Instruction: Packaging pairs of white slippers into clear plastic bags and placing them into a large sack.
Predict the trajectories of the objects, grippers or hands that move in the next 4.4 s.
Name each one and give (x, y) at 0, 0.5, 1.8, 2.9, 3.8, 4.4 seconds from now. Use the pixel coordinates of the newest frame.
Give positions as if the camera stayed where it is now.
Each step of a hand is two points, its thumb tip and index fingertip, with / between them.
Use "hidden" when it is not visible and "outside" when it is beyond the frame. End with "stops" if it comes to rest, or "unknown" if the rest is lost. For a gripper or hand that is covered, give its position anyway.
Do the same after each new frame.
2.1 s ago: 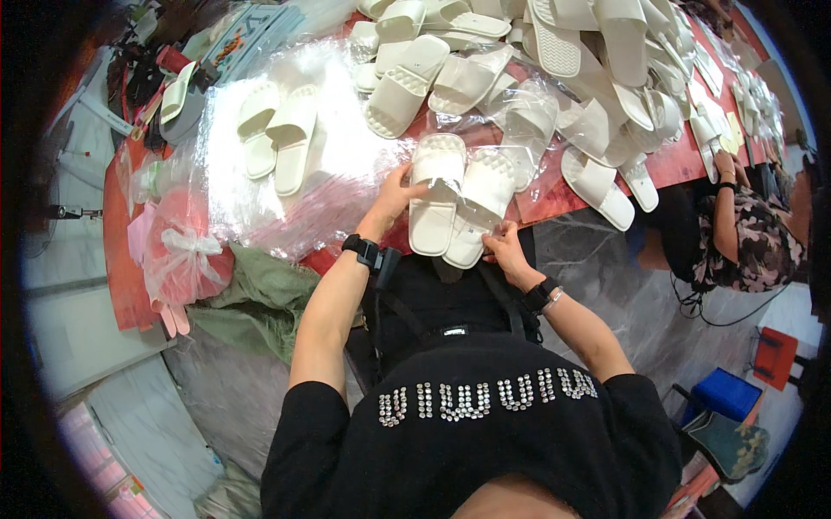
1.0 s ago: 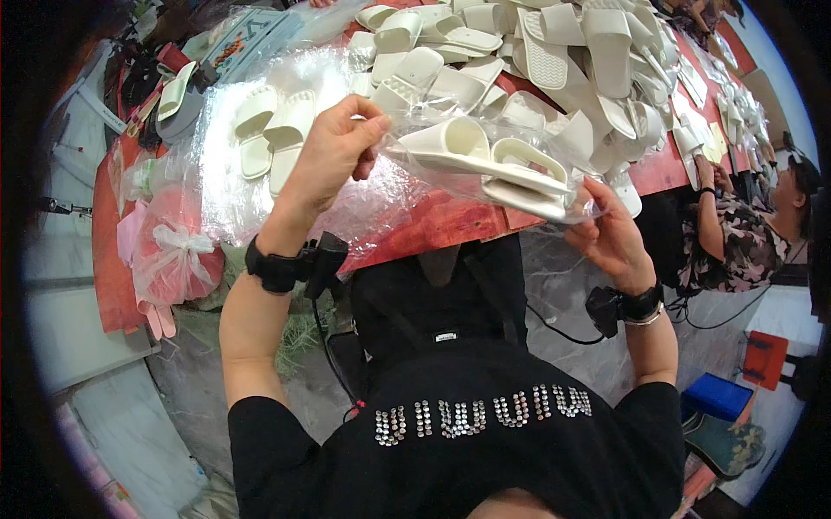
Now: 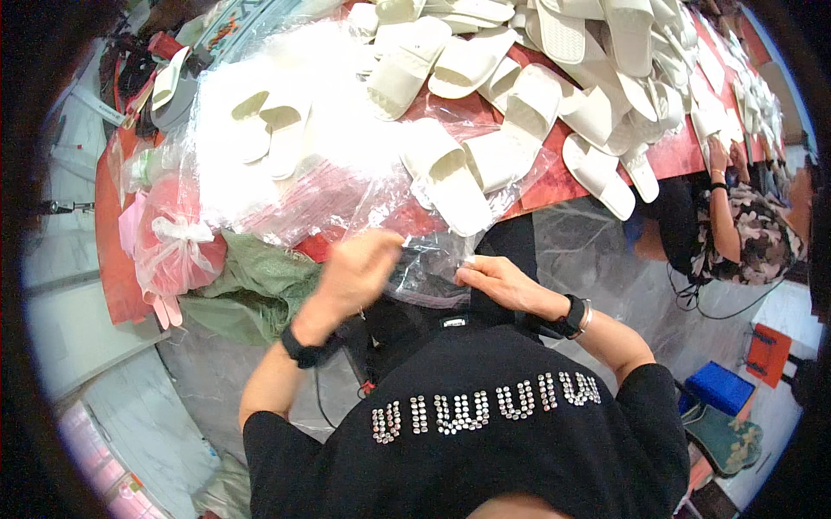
pair of white slippers in a clear bag: (461, 175) (452, 181) (460, 177) (450, 190) (454, 167) (473, 185)
left hand: (384, 244)/(391, 234) (434, 289)/(451, 280) (455, 218)/(438, 194) (416, 235)/(405, 215) (425, 207)/(413, 182) (445, 230)/(455, 230)
right hand: (462, 274)/(462, 278) (474, 269)/(470, 280) (466, 304)/(468, 304) (502, 175)/(520, 160) (510, 173)/(525, 161) (495, 236)/(509, 206)

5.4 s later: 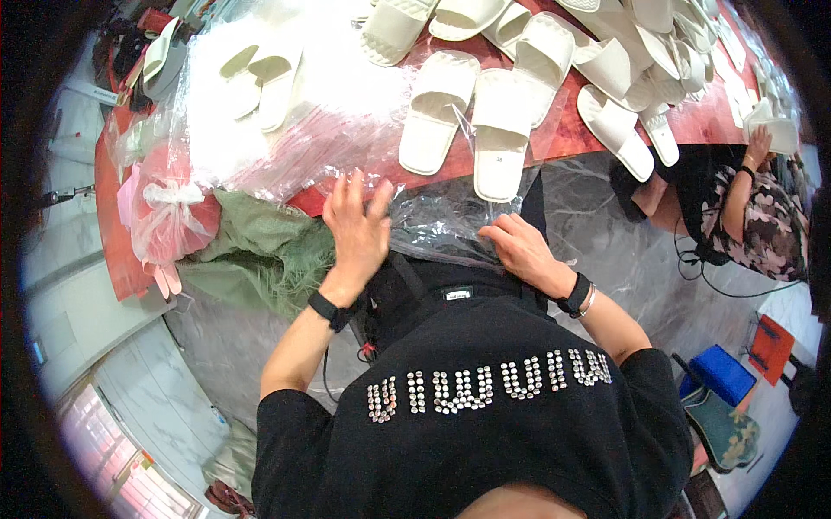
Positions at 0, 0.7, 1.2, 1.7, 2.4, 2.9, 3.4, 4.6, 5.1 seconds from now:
pair of white slippers in a clear bag: (467, 127) (466, 135) (463, 137) (465, 137) (486, 131) (452, 151) (252, 328) (269, 314) (282, 279)
green woven sack: (260, 253) (260, 253) (260, 253) (260, 253) (260, 253) (260, 253) (260, 253) (244, 279) (246, 278)
left hand: (370, 212)/(383, 181) (384, 248)/(392, 211) (385, 200)/(377, 204) (403, 145)/(384, 153) (464, 160)/(411, 126) (389, 200)/(421, 177) (234, 371)/(249, 343) (272, 323)/(261, 321) (280, 313)/(245, 303)
right hand: (500, 246)/(484, 232) (537, 232)/(522, 213) (516, 213)/(511, 201) (521, 188)/(520, 198) (517, 163)/(500, 163) (470, 224)/(454, 202) (329, 313)/(299, 300) (324, 274)/(313, 272) (329, 284)/(321, 273)

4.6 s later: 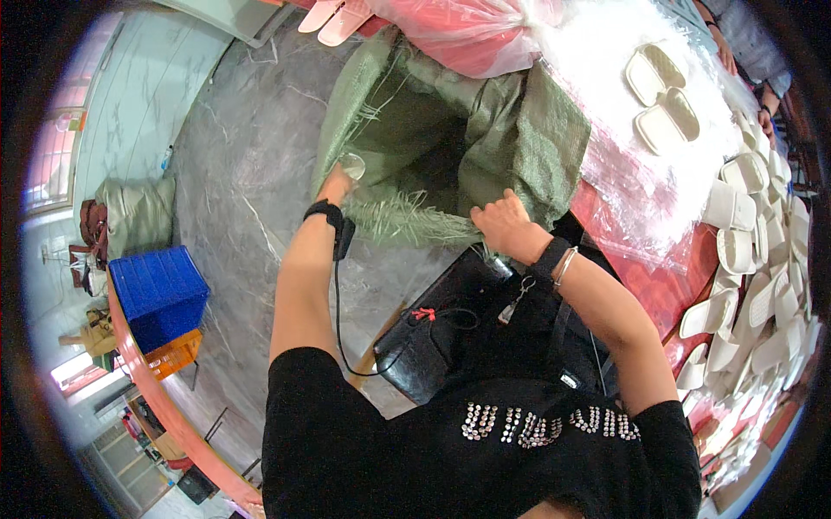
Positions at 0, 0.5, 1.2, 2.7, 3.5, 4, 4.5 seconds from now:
pair of white slippers in a clear bag: (353, 166) (417, 167) hidden hidden hidden hidden hidden
pair of white slippers: (662, 99) (662, 99) (662, 99) (665, 91) (643, 72) outside (642, 73)
bundle of clear plastic bags: hidden hidden hidden hidden (796, 197) (680, 140) (655, 152)
green woven sack: (448, 143) (449, 143) (565, 191) stops
left hand: (351, 178)/(339, 162) (375, 184)/(357, 135) (528, 137)/(531, 123) (656, 76)/(662, 71) (633, 64)/(638, 60) outside (625, 58)/(633, 58)
right hand: (488, 229)/(477, 213) (495, 249)/(496, 231) (642, 182)/(649, 167) (680, 164)/(687, 161) (778, 187)/(791, 149) (644, 132)/(630, 102) (638, 251)/(625, 197)

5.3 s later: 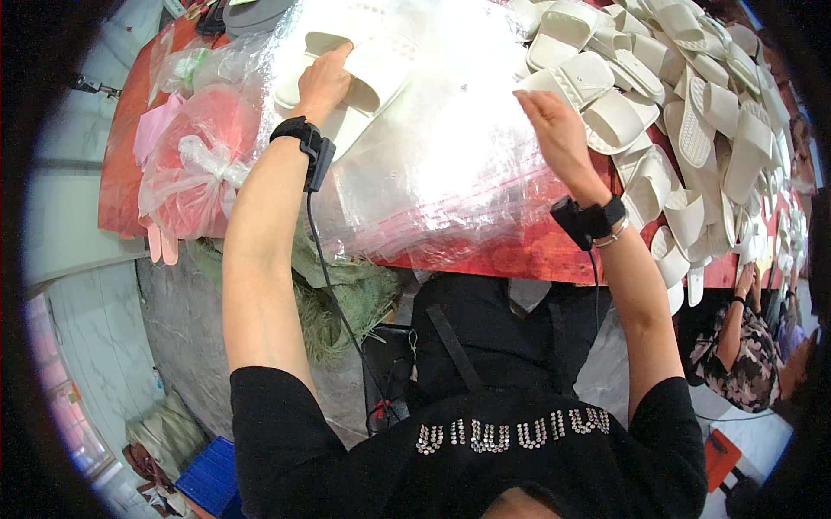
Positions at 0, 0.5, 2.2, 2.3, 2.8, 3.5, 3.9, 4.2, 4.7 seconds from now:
pair of white slippers: (348, 80) (330, 68) (340, 72) stops
white slipper: (619, 121) (619, 121) (619, 121) (619, 121) (619, 121) (619, 121) (627, 118) (622, 110) (691, 84)
clear plastic bag: (467, 162) (513, 207) (668, 234) (672, 238) (593, 257) (609, 291) (581, 302) (578, 303) (580, 287)
left hand: (339, 66)/(351, 50) (317, 75)/(326, 52) (649, 328)/(691, 332) (634, 325)/(680, 329) (542, 250)/(552, 239) (575, 286)/(578, 278) (617, 148)/(628, 125) (607, 127)/(619, 113) (640, 90)/(678, 91)
right hand: (525, 101)/(523, 104) (604, 188)/(615, 164) (646, 286)/(654, 254) (637, 288)/(644, 256) (556, 330)/(552, 319) (616, 360)/(634, 334) (595, 389)/(599, 370) (592, 392)/(597, 372) (594, 378)/(598, 358)

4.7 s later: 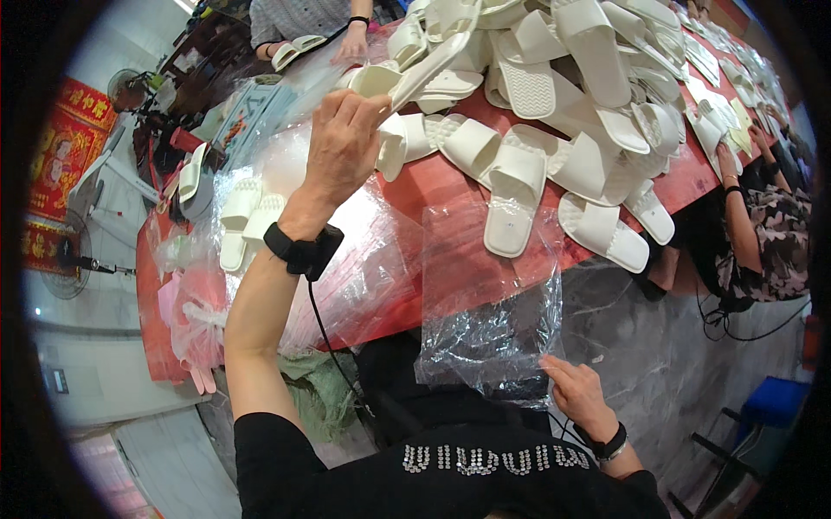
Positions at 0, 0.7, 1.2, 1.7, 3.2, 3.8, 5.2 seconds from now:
white slipper: (409, 78) (430, 179) (443, 218) (391, 124) (352, 262) (372, 263) (441, 333)
white slipper: (387, 160) (387, 160) (396, 176) (390, 199) (309, 224) (345, 221) (405, 296)
clear plastic bag: (491, 305) (481, 307) (480, 312) (477, 314) (468, 301) (460, 306) (476, 318)
left hand: (373, 132)/(389, 104) (460, 207)/(459, 192) (437, 238)/(433, 208) (365, 155)/(372, 158) (324, 225)/(320, 233) (364, 243)/(360, 233) (414, 322)/(413, 304)
right hand: (558, 382)/(545, 362) (553, 380)/(538, 363) (554, 377)/(536, 359) (547, 371)/(531, 352) (556, 331)/(537, 303) (541, 337)/(517, 308) (437, 408)/(395, 381)

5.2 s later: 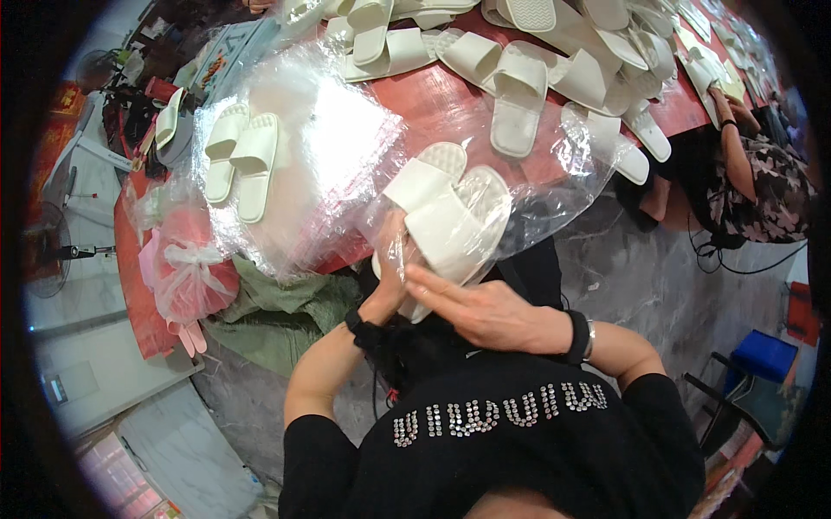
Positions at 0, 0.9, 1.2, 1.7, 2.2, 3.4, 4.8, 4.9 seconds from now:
white slipper: (457, 234) (458, 137) (466, 141) (469, 138) (469, 138) (485, 172) (403, 243) (356, 295)
white slipper: (418, 192) (405, 137) (413, 141) (416, 141) (416, 141) (429, 178) (302, 291) (273, 332)
clear plastic bag: (500, 208) (457, 188) (463, 186) (460, 186) (456, 185) (462, 182) (373, 264) (335, 301)
left hand: (427, 223)/(424, 204) (429, 132)/(419, 127) (460, 172)/(442, 148) (455, 230)/(468, 211) (391, 248)/(399, 226) (408, 202)/(402, 202) (361, 356)/(363, 328) (328, 386)/(325, 361)
right hand: (460, 315)/(416, 283) (506, 286)/(477, 264) (525, 277)/(502, 250) (546, 269)/(533, 244) (532, 225)/(529, 219) (531, 197)/(541, 195) (457, 372)/(412, 326) (422, 375)/(390, 341)

